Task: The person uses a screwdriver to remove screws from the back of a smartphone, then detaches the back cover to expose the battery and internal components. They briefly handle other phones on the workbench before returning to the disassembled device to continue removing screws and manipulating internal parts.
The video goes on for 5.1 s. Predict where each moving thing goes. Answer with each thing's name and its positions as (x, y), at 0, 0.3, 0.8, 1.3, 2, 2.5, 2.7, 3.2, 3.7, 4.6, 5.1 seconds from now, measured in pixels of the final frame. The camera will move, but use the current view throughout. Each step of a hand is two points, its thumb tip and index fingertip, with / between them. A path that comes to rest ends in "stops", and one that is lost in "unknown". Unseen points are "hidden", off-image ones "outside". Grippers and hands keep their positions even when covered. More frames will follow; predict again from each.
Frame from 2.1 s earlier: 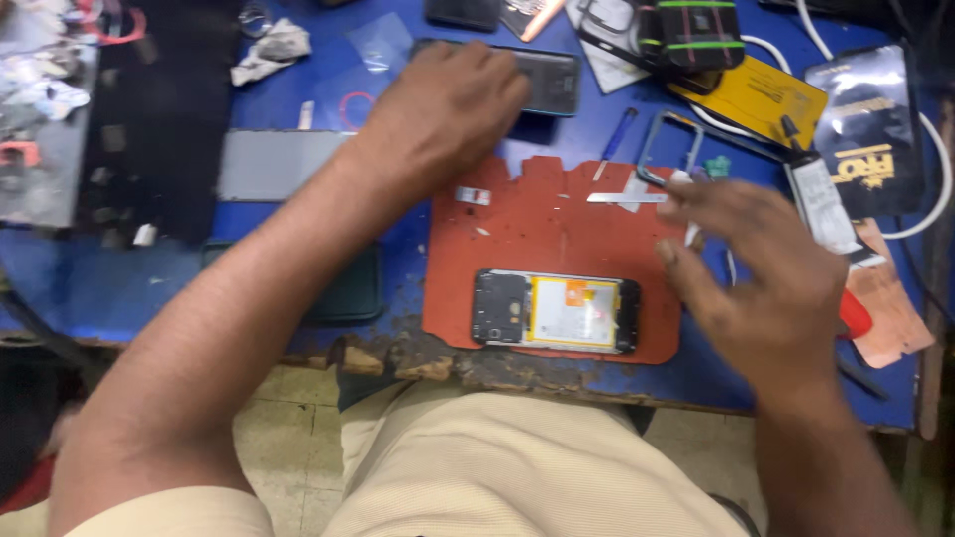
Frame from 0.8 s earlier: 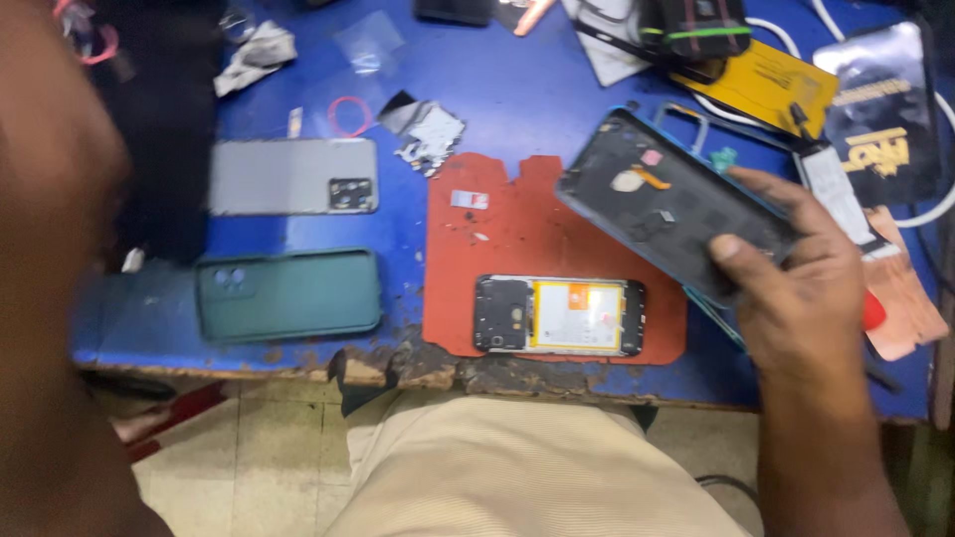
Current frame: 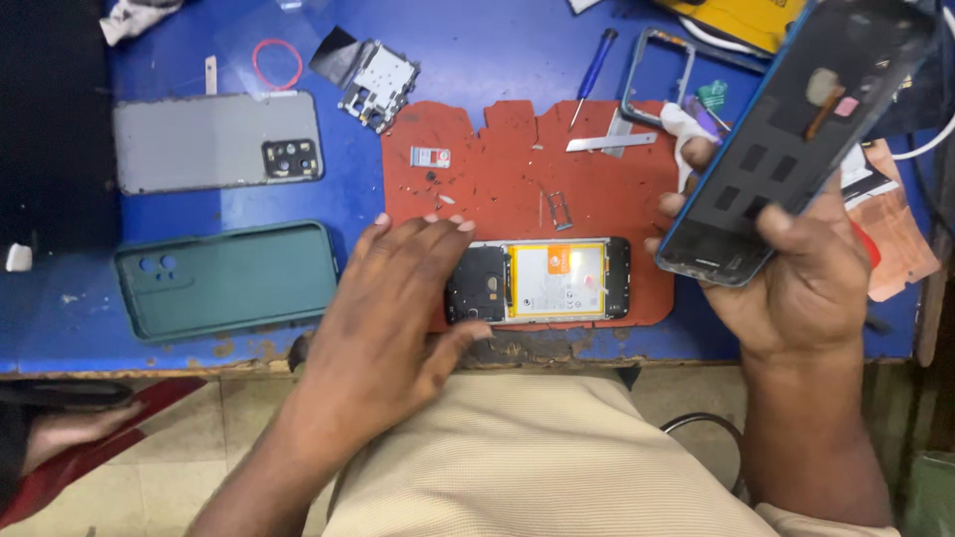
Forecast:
blue phone back cover: (791, 142) (781, 181) (525, 283) (531, 283) (535, 271) (522, 247) (519, 257) (603, 248) (541, 296) (508, 294) (455, 295)
smartphone with orange-labelled battery: (537, 280) (537, 280) (527, 285) (533, 287) (537, 274) (535, 269) (529, 275) (605, 271) (542, 298) (510, 296) (459, 297)
left hand: (471, 322)/(456, 232) (480, 337)/(459, 230) (474, 340)/(445, 236) (472, 340)/(464, 254) (478, 281)/(507, 242) (499, 284)/(490, 238) (503, 285)/(498, 249) (505, 305)/(531, 262) (507, 319)/(509, 288) (444, 313)/(480, 269) (445, 304)/(461, 244)
right hand: (797, 214)/(767, 127) (861, 258)/(736, 183) (565, 329)/(506, 301) (557, 329)/(507, 299) (562, 282)/(569, 261) (570, 282)/(581, 247) (562, 292)/(581, 244) (650, 282)/(691, 243) (562, 302)/(567, 281) (538, 303)/(542, 295) (481, 321)/(475, 290)

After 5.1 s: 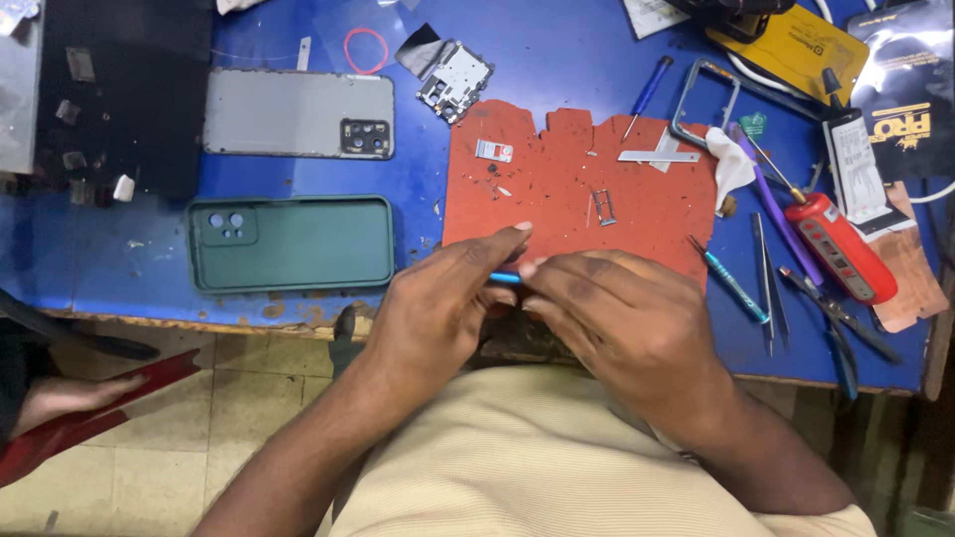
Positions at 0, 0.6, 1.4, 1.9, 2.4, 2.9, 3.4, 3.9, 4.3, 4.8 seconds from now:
blue phone back cover: (510, 277) (582, 283) (568, 289) (546, 260) (471, 201) (463, 199) (472, 218) (465, 222) (463, 224) (574, 262)
smartphone with orange-labelled battery: (510, 282) (582, 291) (568, 294) (545, 275) (451, 207) (443, 204) (459, 225) (449, 231) (453, 227) (573, 277)
small SIM tray: (603, 207) (603, 207) (603, 207) (603, 207) (588, 225) (587, 245) (594, 268) (561, 284) hidden hidden
left hand: (493, 290)/(522, 230) (539, 290)/(549, 255) (515, 305)/(534, 275) (499, 311)/(502, 277) (481, 284)/(457, 199) (487, 287)/(450, 198) (517, 288)/(497, 241) (520, 289)/(493, 243) (509, 296)/(476, 229) (531, 287)/(531, 253)
right hand: (535, 304)/(536, 272) (602, 310)/(629, 260) (602, 303)/(614, 278) (640, 227)/(644, 205) (598, 237)/(608, 218) (611, 251)/(606, 232) (617, 278)/(640, 258) (579, 296)/(586, 278) (572, 315)/(571, 284) (616, 274)/(638, 245)

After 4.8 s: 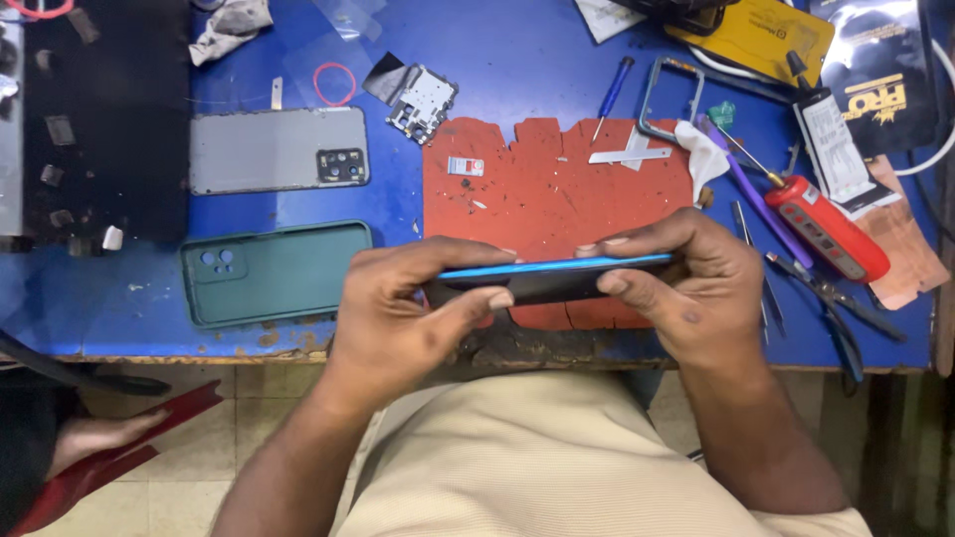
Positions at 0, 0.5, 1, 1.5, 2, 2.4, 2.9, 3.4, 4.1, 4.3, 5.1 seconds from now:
blue phone back cover: (552, 267) (518, 250) (516, 226) (560, 108) (599, 122) (583, 196) (575, 209) (621, 163) (598, 192) (601, 193) (593, 199)
smartphone with orange-labelled battery: (552, 282) (532, 278) (524, 268) (636, 140) (655, 166) (646, 227) (643, 240) (646, 220) (618, 229) (616, 230) (608, 236)
dark green phone case: (278, 274) (278, 274) (278, 274) (278, 274) (249, 261) stops
left hand: (509, 295)/(507, 261) (505, 273)/(502, 245) (471, 260)/(472, 218) (339, 297)/(320, 263) (369, 276)/(363, 236) (396, 251)/(395, 219) (556, 277)/(549, 181) (636, 180)/(645, 139) (597, 225)/(607, 187) (594, 230)/(607, 185) (582, 238)/(586, 195)
right hand: (596, 275)/(615, 244) (520, 315)/(544, 238) (532, 301)/(557, 227) (611, 196)/(678, 99) (613, 217)/(700, 130) (609, 268)/(682, 191) (608, 282)/(690, 202) (608, 266)/(682, 190) (585, 270)/(644, 194) (585, 273)/(642, 198) (584, 283)/(640, 199)

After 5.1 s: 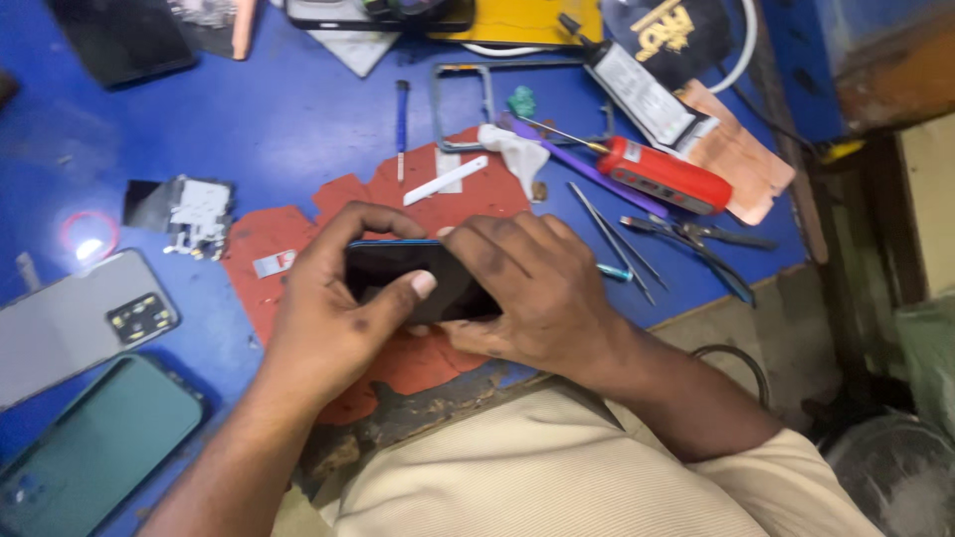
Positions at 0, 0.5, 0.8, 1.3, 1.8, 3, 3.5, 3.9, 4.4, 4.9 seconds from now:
blue phone back cover: (418, 242) (434, 223) (430, 216) (445, 228) (438, 229) hidden hidden hidden hidden hidden
smartphone with orange-labelled battery: (440, 280) (434, 266) (427, 263) (439, 278) (435, 278) (756, 91) (746, 86) (737, 84) stops
black charging cable: hidden hidden (640, 223) (581, 288) (565, 284) hidden hidden hidden hidden hidden
left hand: (426, 283)/(413, 238) (406, 262)/(389, 227) (388, 256)/(373, 225) (391, 262)/(382, 227) (394, 261)/(380, 231) (398, 263)/(405, 212) (200, 273)/(237, 259) (243, 522)/(234, 508) (172, 529)/outside outside
right hand: (451, 322)/(453, 234) (565, 276)/(582, 206) (653, 242)/(655, 216) (602, 286)/(606, 267) (579, 295)/(587, 280) (722, 132)/(802, 74) (768, 120)/(802, 75) (665, 92)/(684, 59) (426, 184)/(417, 156) (337, 347)/(313, 338)

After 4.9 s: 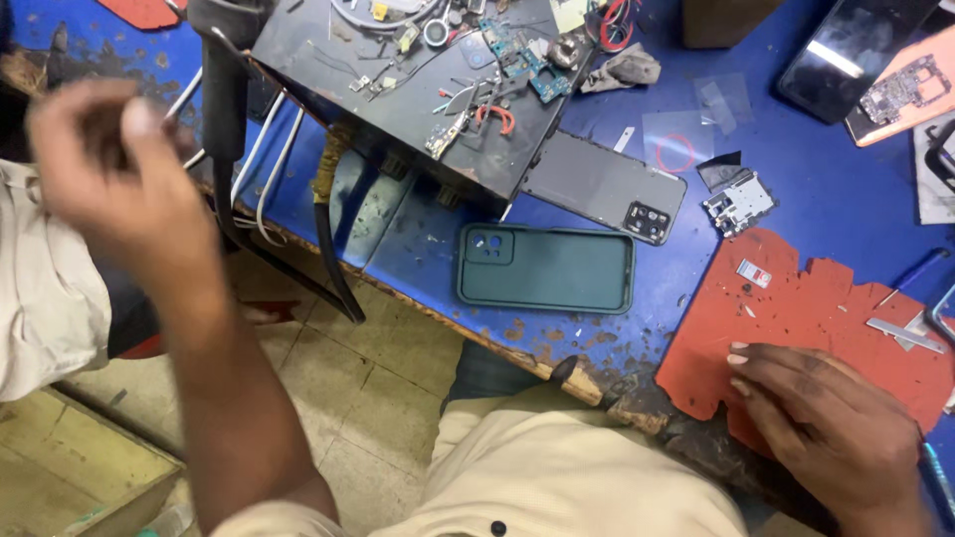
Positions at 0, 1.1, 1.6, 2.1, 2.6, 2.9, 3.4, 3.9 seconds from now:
open Vivo smartphone with white battery: hidden hidden (588, 354) (698, 332) (687, 346) outside (781, 414) (764, 414)
white charging cable: hidden hidden hidden (385, 333) (385, 330) (300, 325) hidden hidden
right hand: (744, 374)/(751, 357) (698, 412)/(708, 393) (627, 421)/(607, 368) (722, 364)/(706, 340) (690, 387)/(693, 364) outside (809, 444)/(822, 422) (769, 462)/(789, 443)

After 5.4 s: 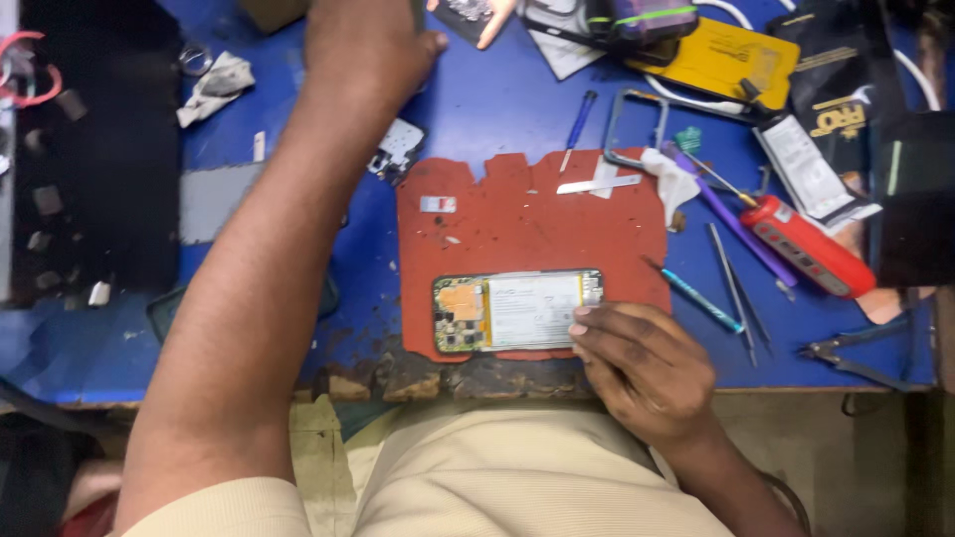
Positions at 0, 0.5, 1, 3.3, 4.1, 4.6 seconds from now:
light blue smartphone with black screen: hidden (383, 29) (384, 45) (319, 60) (379, 134) (388, 123)
right hand: (577, 338)/(579, 325) (581, 347)/(587, 330) (582, 348)/(586, 331) outside outside (853, 226)/outside

